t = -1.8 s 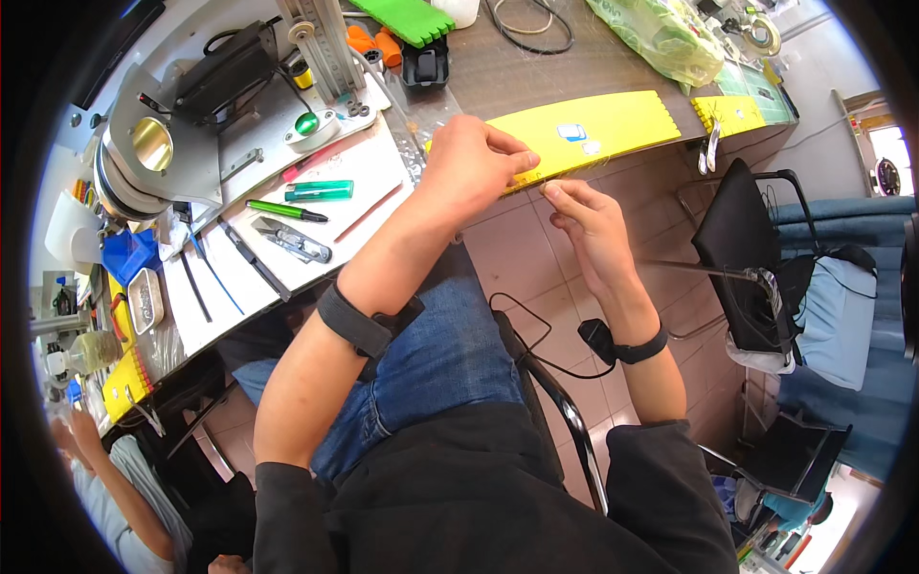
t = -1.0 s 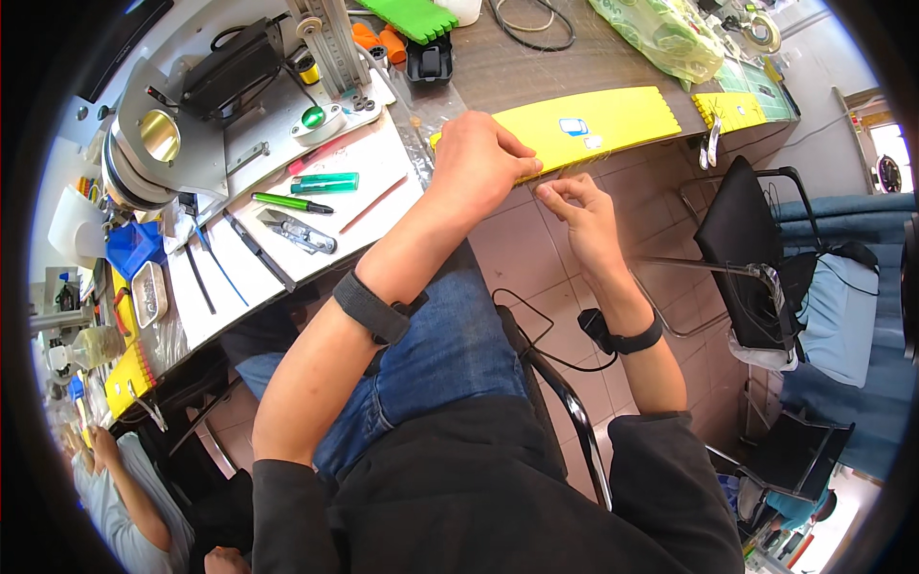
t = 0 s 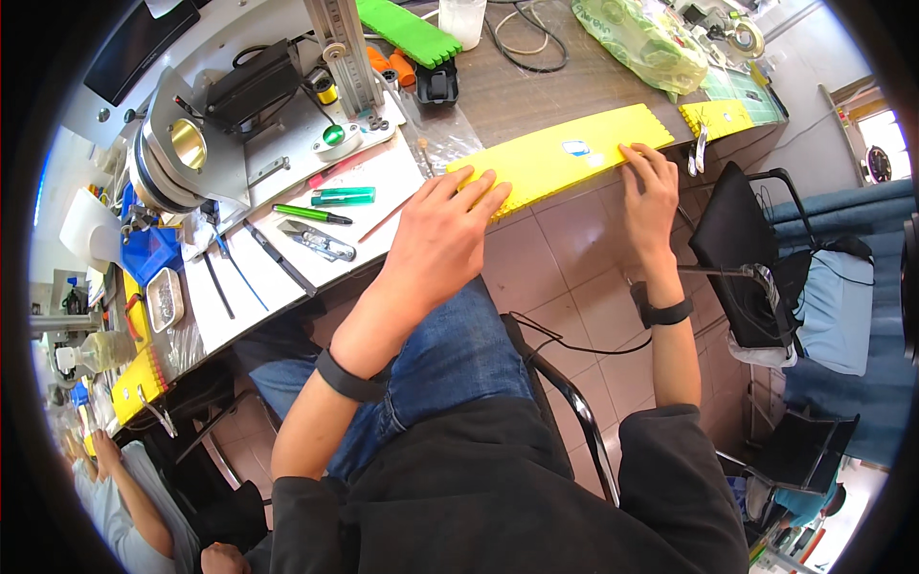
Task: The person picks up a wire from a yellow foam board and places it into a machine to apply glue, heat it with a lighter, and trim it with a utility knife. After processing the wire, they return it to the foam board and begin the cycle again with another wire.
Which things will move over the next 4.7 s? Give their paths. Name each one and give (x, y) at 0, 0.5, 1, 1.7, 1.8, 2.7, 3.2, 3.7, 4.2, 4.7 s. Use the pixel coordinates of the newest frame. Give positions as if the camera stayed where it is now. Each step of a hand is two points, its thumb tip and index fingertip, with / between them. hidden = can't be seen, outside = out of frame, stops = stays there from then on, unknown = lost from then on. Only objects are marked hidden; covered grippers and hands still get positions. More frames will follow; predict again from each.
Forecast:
yellow foam board with blue sticker: (563, 156) (599, 247) (585, 248) (572, 245) (571, 244) (563, 242) (582, 188) (563, 152) (519, 175) (436, 162)
left hand: (474, 221)/(505, 182) (408, 340)/(501, 279) (380, 361)/(471, 301) (372, 365)/(464, 300) (373, 365)/(464, 299) (374, 359)/(470, 297) (341, 296)/(367, 190) (342, 279)/(356, 237) (297, 278)/(302, 242) (210, 245)/(214, 237)
right hand: (625, 173)/(623, 147) (715, 230)/(722, 205) (705, 228)/(716, 199) (689, 219)/(693, 190) (687, 217)/(691, 189) (672, 212)/(673, 186) (691, 181)/(696, 163) (652, 176)/(656, 160) (652, 173)/(650, 153) unknown

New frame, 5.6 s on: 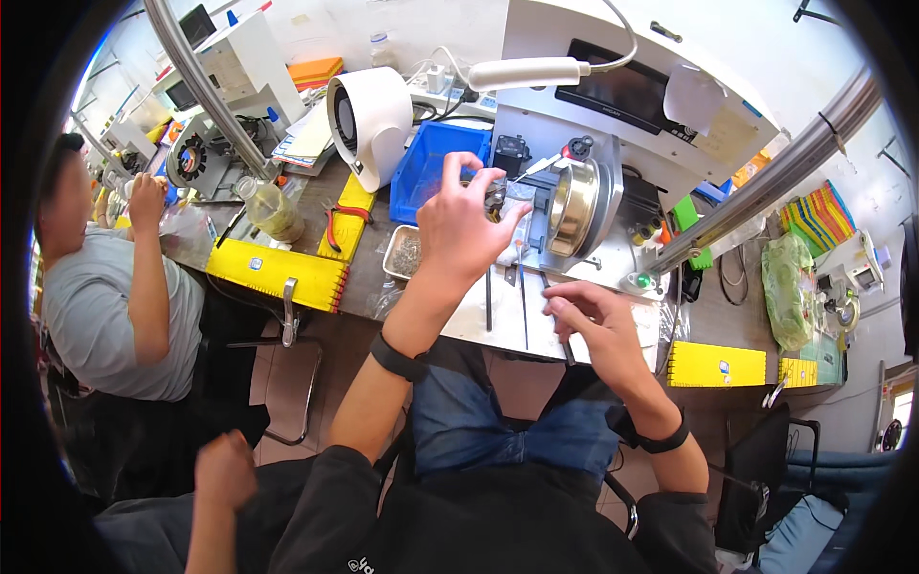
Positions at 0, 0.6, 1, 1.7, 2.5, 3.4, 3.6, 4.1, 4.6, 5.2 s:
left hand: (518, 205)/(499, 186) (498, 203)/(495, 199) (499, 229)/(497, 222) (500, 101)/(503, 109) (504, 130)/(510, 134) (428, 240)/(420, 235) (421, 264)/(413, 256) (421, 254)/(416, 250) (417, 248)/(412, 244) (408, 244)/(404, 241)
right hand: (556, 304)/(545, 295) (515, 225)/(490, 229) (515, 215)/(505, 214) (505, 223)/(496, 229) (507, 208)/(499, 216) (502, 234)/(501, 238) (501, 238)/(499, 242) (500, 247)/(498, 251) (502, 247)/(498, 254) (495, 251)/(492, 257)

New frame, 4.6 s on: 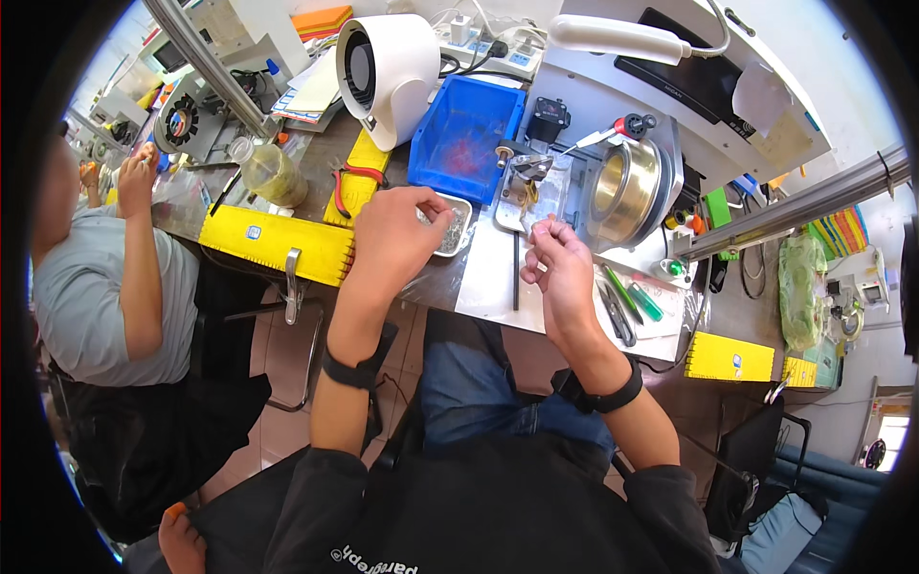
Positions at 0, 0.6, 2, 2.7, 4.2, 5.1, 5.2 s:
small metal hook: (429, 215) (429, 213) (481, 213) (525, 227) (550, 166) stops
left hand: (445, 217)/(438, 212) (437, 214)/(431, 210) (475, 213)/(479, 207) (517, 234)/(521, 223) (482, 147)/(476, 145) (516, 194)/(507, 190) (512, 194)/(507, 188)
right hand: (541, 223)/(536, 230) (534, 228)/(529, 233) (525, 228)/(516, 225) (531, 230)/(526, 232) (563, 163)/(554, 166) (561, 161)/(555, 168) (566, 167)/(558, 169)

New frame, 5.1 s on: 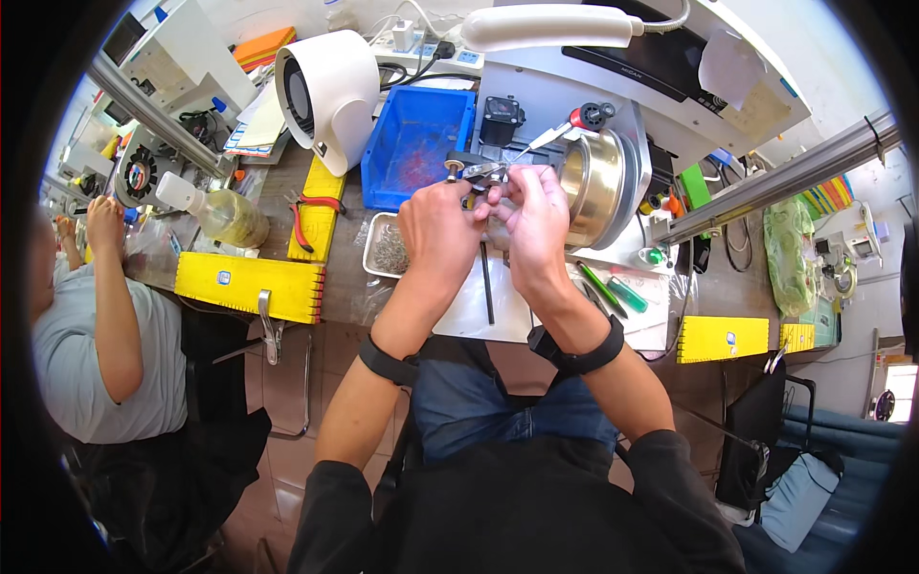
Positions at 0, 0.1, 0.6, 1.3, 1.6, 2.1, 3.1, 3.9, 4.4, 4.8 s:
left hand: (477, 203)/(469, 200) (474, 204)/(468, 198) (473, 205)/(465, 197) (533, 248)/(515, 249) (629, 402)/(627, 381) (645, 369)/(662, 361) (643, 367)/(659, 359) (693, 376)/(700, 362) (605, 313)/(599, 313) (601, 376)/(629, 344)
right hand: (520, 163)/(515, 172) (526, 169)/(517, 173) (521, 176)/(513, 174) (579, 317)/(570, 316) (704, 338)/(701, 333) (718, 362)/(720, 359) (715, 360)/(717, 359) (697, 385)/(702, 379) (618, 349)/(609, 337) (768, 282)/(756, 274)

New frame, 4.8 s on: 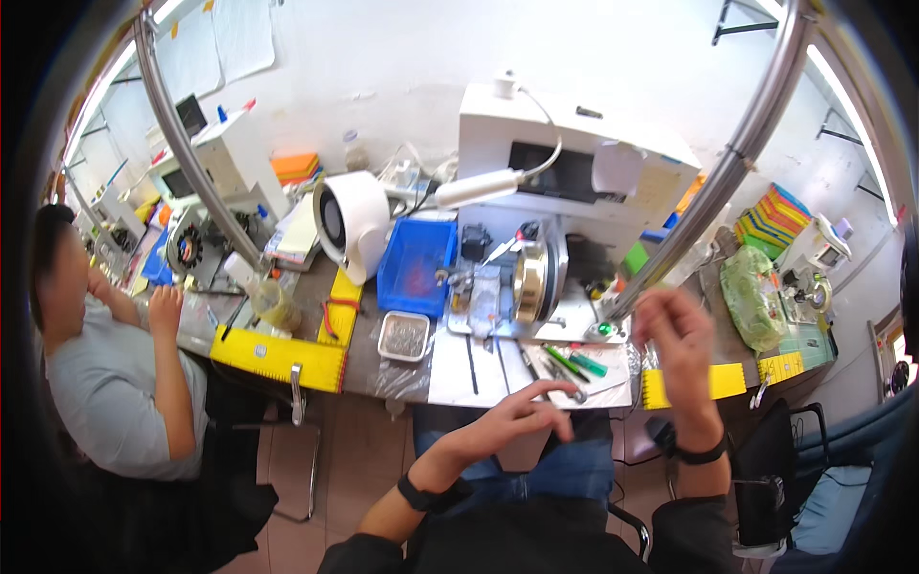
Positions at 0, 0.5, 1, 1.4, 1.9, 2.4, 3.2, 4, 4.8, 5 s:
left hand: (547, 406)/(574, 388) (472, 367)/(482, 370) (481, 377)/(487, 380) (447, 359)/(451, 364) (465, 365)/(467, 371) (477, 376)/(478, 382) (485, 383)/(487, 388) (479, 384)/(480, 389) (466, 361)/(464, 366) (458, 360)/(458, 364)

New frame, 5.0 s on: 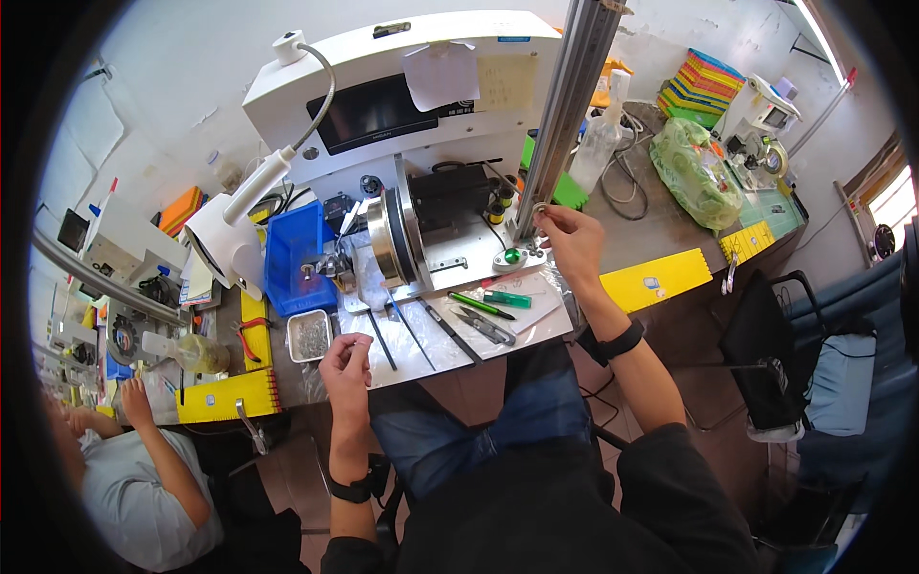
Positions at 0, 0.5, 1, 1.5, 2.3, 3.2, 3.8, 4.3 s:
left hand: (366, 338)/(369, 341) (341, 326)/(341, 317) (388, 242)/(398, 228) (300, 270)/(297, 258) (329, 278)/(329, 273) (348, 281)/(330, 275) (347, 277)/(342, 282) (350, 279)/(343, 282)
right hand: (540, 215)/(540, 209) (482, 235)/(480, 229) (414, 235)/(407, 231) (442, 228)/(427, 228) (444, 231)/(429, 228) (450, 247)/(439, 244) (349, 263)/(347, 269) (352, 247)/(351, 251)

